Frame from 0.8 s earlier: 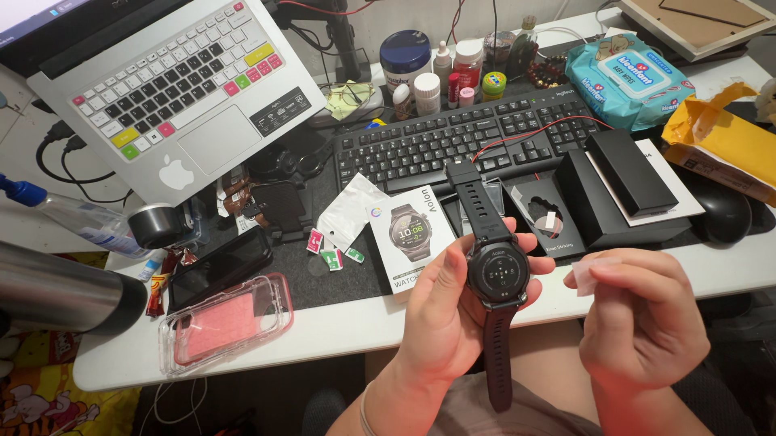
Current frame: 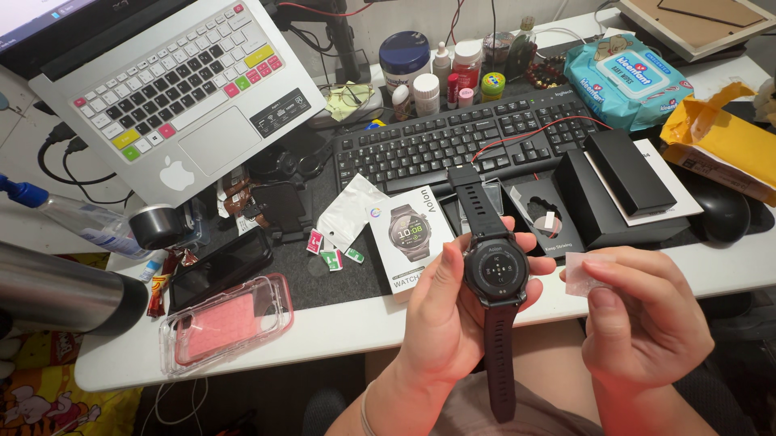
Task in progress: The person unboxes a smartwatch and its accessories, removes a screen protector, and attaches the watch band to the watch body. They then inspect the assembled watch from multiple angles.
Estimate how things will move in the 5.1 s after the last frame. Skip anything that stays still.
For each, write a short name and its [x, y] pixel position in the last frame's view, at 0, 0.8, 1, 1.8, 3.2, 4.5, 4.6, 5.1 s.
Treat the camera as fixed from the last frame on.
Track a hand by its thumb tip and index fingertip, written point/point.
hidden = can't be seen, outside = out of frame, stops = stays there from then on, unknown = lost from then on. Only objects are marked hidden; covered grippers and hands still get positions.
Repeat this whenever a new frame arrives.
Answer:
black smartwatch with strap: [497, 270] [499, 264] [501, 258] [501, 230] [526, 273] [525, 274] [526, 278] [530, 287]
small white cleaning wipe: [581, 274] [567, 280] [550, 277] hidden hidden hidden hidden hidden
left hand: [445, 243]/[506, 222] [458, 267]/[485, 222] [481, 265]/[479, 223] [474, 177]/[492, 194] [518, 309]/[520, 247] [521, 320]/[513, 253] [520, 320]/[512, 261] [506, 283]/[519, 259]
right hand: [600, 278]/[600, 263] [526, 303]/[546, 257] [512, 298]/[527, 257] [510, 269]/[485, 254] [536, 302]/[509, 289] [536, 307]/[509, 284] [535, 306]/[509, 285] [531, 311]/[512, 292]

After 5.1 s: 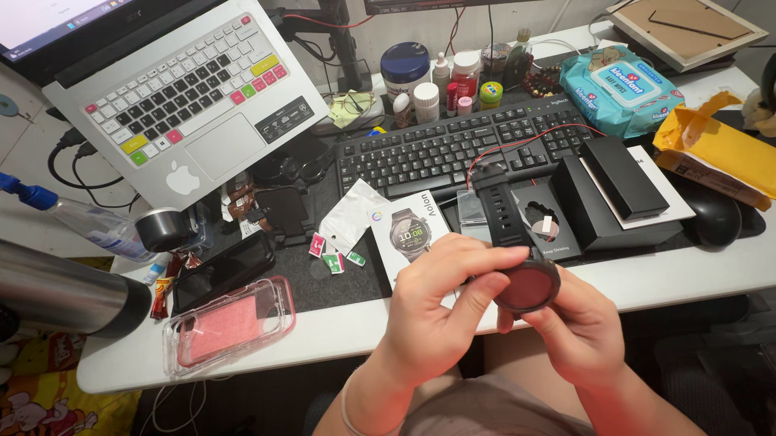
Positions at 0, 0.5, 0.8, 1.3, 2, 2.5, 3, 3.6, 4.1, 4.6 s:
black smartwatch with strap: [526, 283] [531, 291] [524, 285] [537, 270] [537, 248] [527, 266] [540, 304] [544, 314] [543, 316] [551, 317]
left hand: [503, 278]/[515, 255] [500, 294]/[528, 278] [501, 274]/[486, 230] [480, 276]/[474, 263] [330, 230]/[329, 226] [491, 307]/[461, 238] [538, 330]/[527, 274] [547, 347]/[536, 288] [546, 349]/[539, 293] [548, 350]/[522, 280]
right hand: [528, 308]/[510, 291] [534, 313]/[512, 299] [530, 319]/[503, 293] [565, 288]/[512, 255] [564, 264]/[512, 233] [559, 283]/[508, 269] [567, 233]/[489, 260] [560, 249]/[501, 271] [558, 252]/[503, 281] [579, 250]/[511, 286]

